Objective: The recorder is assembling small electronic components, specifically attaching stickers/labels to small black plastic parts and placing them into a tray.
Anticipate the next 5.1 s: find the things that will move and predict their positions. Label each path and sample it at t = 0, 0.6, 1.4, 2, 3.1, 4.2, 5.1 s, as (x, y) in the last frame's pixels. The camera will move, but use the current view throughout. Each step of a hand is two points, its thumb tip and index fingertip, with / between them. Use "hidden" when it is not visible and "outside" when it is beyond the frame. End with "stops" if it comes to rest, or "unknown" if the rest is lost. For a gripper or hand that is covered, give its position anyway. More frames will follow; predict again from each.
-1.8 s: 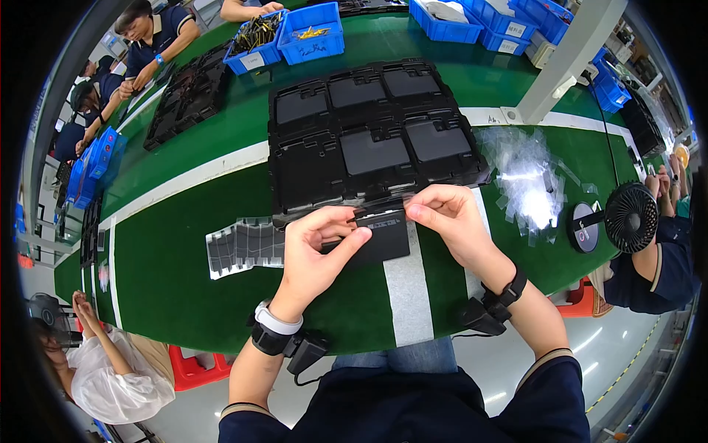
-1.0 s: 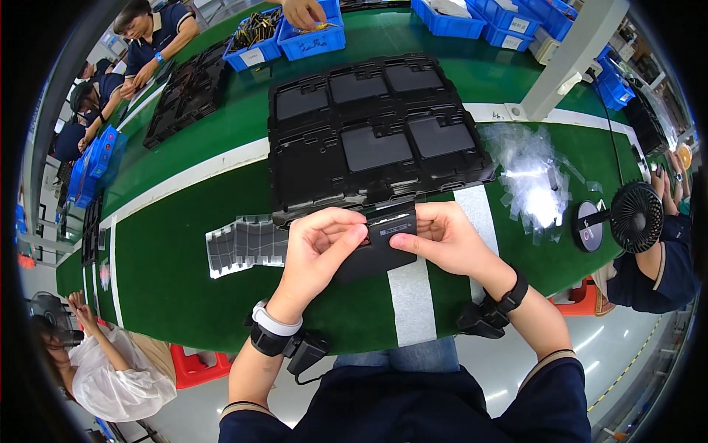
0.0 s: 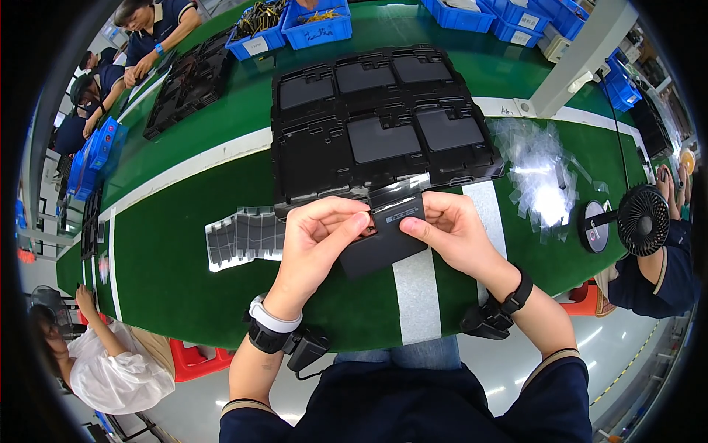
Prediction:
black L-shaped battery: (382, 240) (382, 235) (384, 243) (382, 221) (374, 236) (378, 254) (396, 220)
clear backing strip: (399, 187) (400, 194) (395, 212) (417, 238) (381, 278) stops
left hand: (363, 220)/(369, 209) (371, 227)/(369, 217) (371, 236)/(369, 232) (371, 222)/(370, 209) (365, 223)/(358, 221) (377, 239)/(371, 241) (365, 217)/(368, 211)
right hand: (402, 226)/(392, 218) (398, 226)/(393, 220) (397, 241)/(394, 233) (418, 203)/(416, 197) (410, 241)/(395, 213) (403, 242)/(420, 250) (419, 198)/(414, 215)

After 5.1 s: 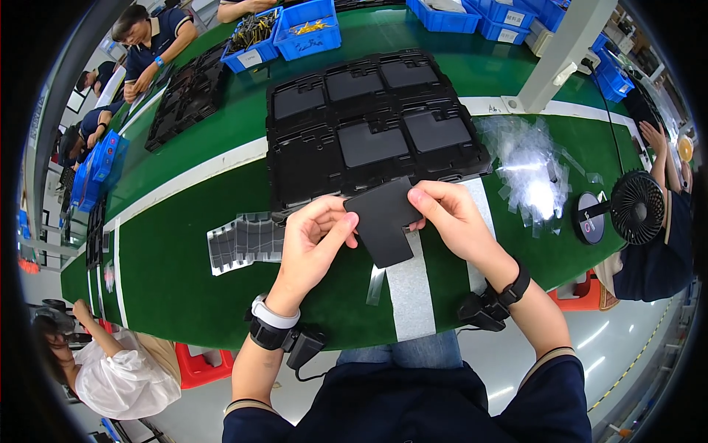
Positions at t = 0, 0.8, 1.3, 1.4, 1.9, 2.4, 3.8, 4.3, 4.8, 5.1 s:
black L-shaped battery: (383, 219) (311, 170) (303, 167) stops
clear sheet of black stickers: (262, 238) (262, 238) (262, 238) (262, 238) (262, 238) (258, 240) (366, 209) (382, 232) (390, 261) (378, 269)
left hand: (355, 218)/(359, 212) (292, 183)/(295, 185) (309, 191)/(276, 172) (323, 201)/(295, 177) (336, 213)/(302, 182) (263, 241)/(248, 212) (374, 223)/(356, 210) (375, 229)/(375, 216) (388, 251)/(392, 243) (382, 249)/(385, 234)
right hand: (405, 197)/(402, 214) (409, 213)/(395, 184) (407, 216)/(396, 197) (411, 208)/(402, 187) (410, 209)/(403, 188) (410, 206)/(402, 194) (485, 189)/(490, 161) (405, 220)/(399, 206) (405, 239)/(403, 236) (499, 187)/(501, 182)

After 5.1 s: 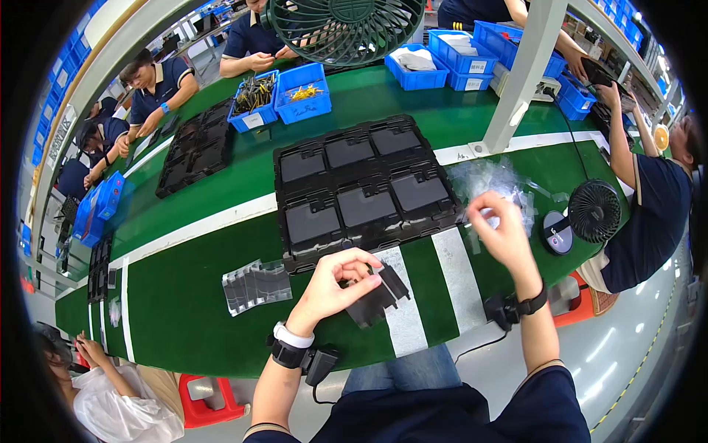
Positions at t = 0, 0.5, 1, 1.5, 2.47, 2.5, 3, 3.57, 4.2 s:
black L-shaped battery: (395, 138) (395, 138) (392, 140) (391, 132) (369, 247) (370, 247) (368, 249) (368, 248) (390, 256)
left hand: (378, 281)/(379, 270) (377, 275)/(376, 259) (365, 264)/(365, 251) (363, 258)/(365, 248) (363, 254)/(358, 240) (362, 253)/(357, 239) (364, 255)/(362, 247) (363, 255)/(363, 250) (372, 261)/(383, 265)
right hand: (470, 221)/(472, 217) (478, 238)/(482, 217) (404, 151)/(406, 132) (400, 146)/(398, 118) (391, 256)/(386, 240) (390, 255)/(385, 239) (386, 253)/(388, 243) (385, 253)/(387, 246) (403, 257)/(388, 236)

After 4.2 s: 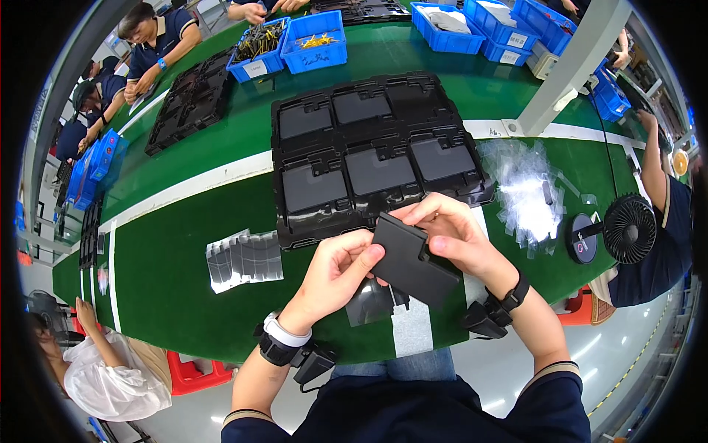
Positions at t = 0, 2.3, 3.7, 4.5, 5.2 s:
black L-shaped battery: (412, 261) hidden (378, 247) (383, 262) (378, 247)
clear sheet of black stickers: (374, 300) (382, 309) (364, 181) (373, 190) (386, 191)
left hand: (380, 246)/(391, 251) (393, 299)/(396, 279) (369, 239)/(362, 223) (376, 252)/(367, 235) (367, 245)/(363, 239)

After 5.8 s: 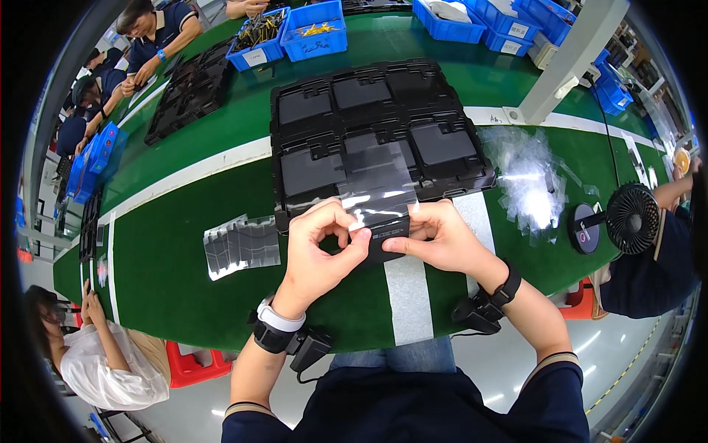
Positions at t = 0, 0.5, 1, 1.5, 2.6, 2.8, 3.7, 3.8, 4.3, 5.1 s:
black L-shaped battery: (382, 240) (364, 217) (375, 226) (372, 224) (399, 210) (398, 222) (423, 91) (415, 89) (415, 74) (415, 74)
clear sheet of black stickers: (377, 185) (421, 150) (392, 171) (392, 171) (392, 171) (392, 171) (392, 171) (392, 171) (385, 183) (377, 213)
left hand: (364, 232)/(362, 229) (357, 208)/(354, 208) (363, 215)/(361, 216) (363, 215)/(360, 213) (359, 208)/(368, 209) (368, 219)/(372, 211) (367, 207)/(368, 195) (368, 208)/(369, 198) (360, 203)/(362, 192) (366, 217)/(368, 207)
right hand: (389, 245)/(380, 226) (440, 177)/(435, 191) (410, 217)/(402, 197) (411, 222)/(406, 198) (406, 219)/(401, 212) (409, 203)/(406, 214) (437, 90)/(450, 77) (426, 106)/(436, 84) (388, 211)/(386, 179) (415, 209)/(388, 209)

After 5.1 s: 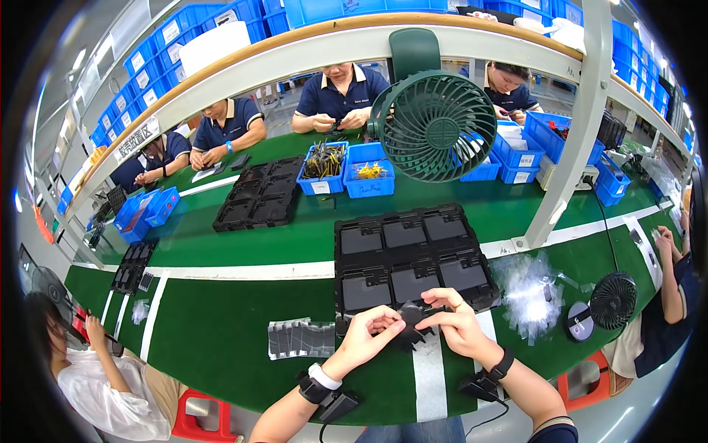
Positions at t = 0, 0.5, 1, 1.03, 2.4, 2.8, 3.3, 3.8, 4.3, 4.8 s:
black L-shaped battery: (404, 234) (404, 234) (404, 234) (404, 234) (402, 234) (416, 325) (413, 325) (416, 320) (435, 346) (457, 373)
clear sheet of black stickers: (412, 326) (414, 343) (420, 375) (421, 373) stops
left hand: (401, 328)/(403, 321) (408, 339)/(411, 329) (421, 366)/(430, 345) (422, 367)/(431, 344) (415, 354)/(416, 347) (403, 326)/(401, 313) (400, 322)/(399, 317) (407, 323)/(406, 317) (415, 344)/(417, 349) (413, 367)/(418, 353)
right hand: (438, 323)/(419, 323) (419, 331)/(419, 323) (504, 256)/(507, 255) (509, 256)/(513, 254) (406, 240)/(411, 228) (423, 331)/(423, 314) (424, 321)/(426, 314) (426, 325)/(422, 303) (445, 338)/(432, 315) (459, 393)/(452, 369)

